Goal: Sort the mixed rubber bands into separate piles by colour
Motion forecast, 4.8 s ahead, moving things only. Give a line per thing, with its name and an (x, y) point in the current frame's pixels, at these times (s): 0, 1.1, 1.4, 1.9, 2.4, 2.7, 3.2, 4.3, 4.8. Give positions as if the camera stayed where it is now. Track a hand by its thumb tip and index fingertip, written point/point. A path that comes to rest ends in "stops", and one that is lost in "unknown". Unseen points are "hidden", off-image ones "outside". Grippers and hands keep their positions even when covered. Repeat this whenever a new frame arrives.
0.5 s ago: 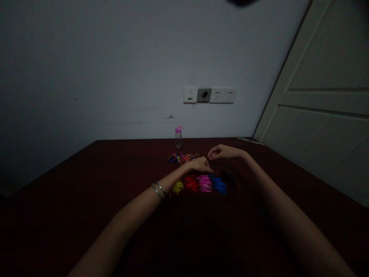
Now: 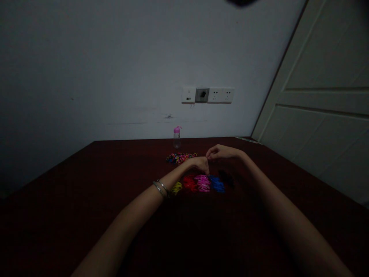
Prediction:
red rubber band: hidden hidden hidden (196, 159) (197, 157) (195, 150) (194, 152) (191, 173) hidden
left hand: (207, 175)/(207, 176) (182, 146)/(182, 151) (169, 147)/(170, 152) (168, 151)/(169, 155) (168, 150)/(169, 155) (188, 156)/(189, 154) (190, 155)/(192, 155) (188, 154)/(187, 156) (208, 163)/(208, 163)
right hand: (211, 160)/(207, 160) (209, 159)/(205, 160) (198, 163)/(196, 162) (197, 162)/(197, 162) (201, 158)/(200, 160) (199, 152)/(197, 154) (199, 154)/(196, 155) (196, 172)/(193, 174) (215, 146)/(213, 148)

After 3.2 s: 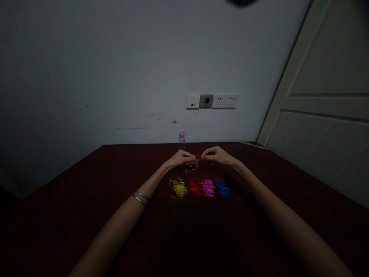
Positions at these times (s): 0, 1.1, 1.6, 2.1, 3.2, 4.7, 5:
red rubber band: (199, 157) (196, 178) hidden hidden hidden hidden hidden
black rubber band: hidden hidden (214, 167) (231, 172) hidden hidden hidden
left hand: (196, 160)/(197, 160) (193, 158)/(192, 160) (213, 167)/(213, 167) (230, 169)/(229, 170) (170, 152)/(172, 152) (184, 167)/(185, 167) (187, 172)/(186, 172)
right hand: (204, 158)/(201, 160) (201, 176)/(198, 178) (220, 151)/(218, 153) (224, 150)/(222, 152) (202, 169)/(196, 164) (206, 166)/(197, 162) (210, 165)/(202, 162)

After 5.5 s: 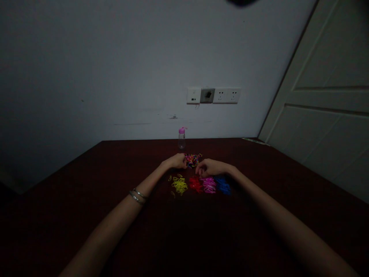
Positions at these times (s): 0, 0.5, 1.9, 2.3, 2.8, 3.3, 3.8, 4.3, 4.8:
yellow rubber band: (186, 168) (175, 165) hidden hidden hidden hidden hidden hidden hidden
pink rubber band: hidden hidden hidden hidden hidden (188, 162) (191, 160) (204, 171) (203, 174)
left hand: (184, 168)/(185, 169) (173, 166)/(173, 167) (176, 156)/(177, 158) (181, 160)/(182, 162) (192, 169)/(189, 168) (187, 165)/(187, 167) (191, 158)/(191, 163) (203, 169)/(204, 172) (203, 173)/(203, 173)
right hand: (204, 176)/(196, 175) (199, 175)/(192, 175) (202, 162)/(197, 155) (199, 166)/(192, 158) (207, 164)/(200, 161) (210, 162)/(204, 160) (207, 163)/(201, 162) (210, 162)/(205, 160) (202, 167)/(200, 166)

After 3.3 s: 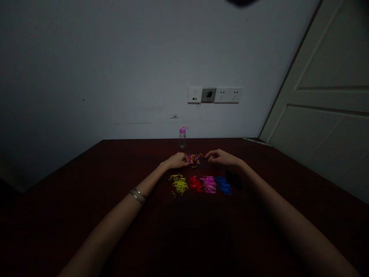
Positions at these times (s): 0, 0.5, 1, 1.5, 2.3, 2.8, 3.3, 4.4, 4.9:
pink rubber band: (189, 162) (191, 160) (204, 171) (203, 174) hidden hidden hidden hidden hidden
left hand: (187, 165)/(187, 166) (192, 158)/(191, 163) (204, 169)/(205, 172) (204, 173)/(203, 173) (201, 164)/(202, 165) (179, 151)/(178, 154) (177, 152)/(176, 155) (179, 157)/(179, 159) (189, 167)/(192, 166)
right hand: (211, 162)/(205, 160) (208, 163)/(201, 162) (210, 162)/(205, 160) (202, 167)/(200, 166) (202, 167)/(199, 165) (202, 166)/(200, 164) (201, 166)/(201, 166) (217, 155)/(213, 156) (211, 154)/(206, 156)

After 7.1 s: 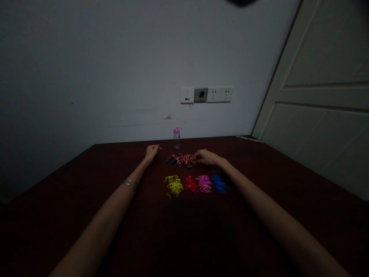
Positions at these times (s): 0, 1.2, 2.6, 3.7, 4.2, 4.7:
pink rubber band: hidden hidden (200, 155) (212, 170) (208, 173) hidden
left hand: (159, 145)/(161, 149) (169, 156)/(170, 158) (180, 159)/(181, 160) (193, 164)/(195, 167) (184, 153)/(186, 155) (174, 151)/(176, 152)
right hand: (199, 161)/(193, 160) (195, 167)/(187, 169) (206, 157)/(199, 158) (216, 173)/(214, 172) (213, 173)/(210, 173) (201, 164)/(197, 164)

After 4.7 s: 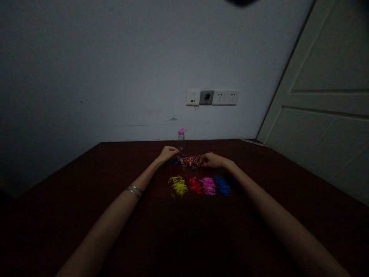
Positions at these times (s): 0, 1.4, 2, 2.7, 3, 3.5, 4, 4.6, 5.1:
yellow rubber band: (201, 163) (182, 174) hidden hidden hidden hidden hidden hidden hidden
left hand: (179, 152)/(180, 153) (182, 167)/(182, 168) (183, 170)/(181, 168) (176, 167)/(176, 169) (174, 161)/(175, 162) stops
right hand: (205, 166)/(201, 165) (187, 175)/(181, 174) (202, 164)/(197, 165) (202, 167)/(197, 167) (199, 168)/(196, 169) (196, 165)/(195, 167) (192, 166)/(191, 168) (204, 157)/(202, 158) (205, 157)/(203, 159)

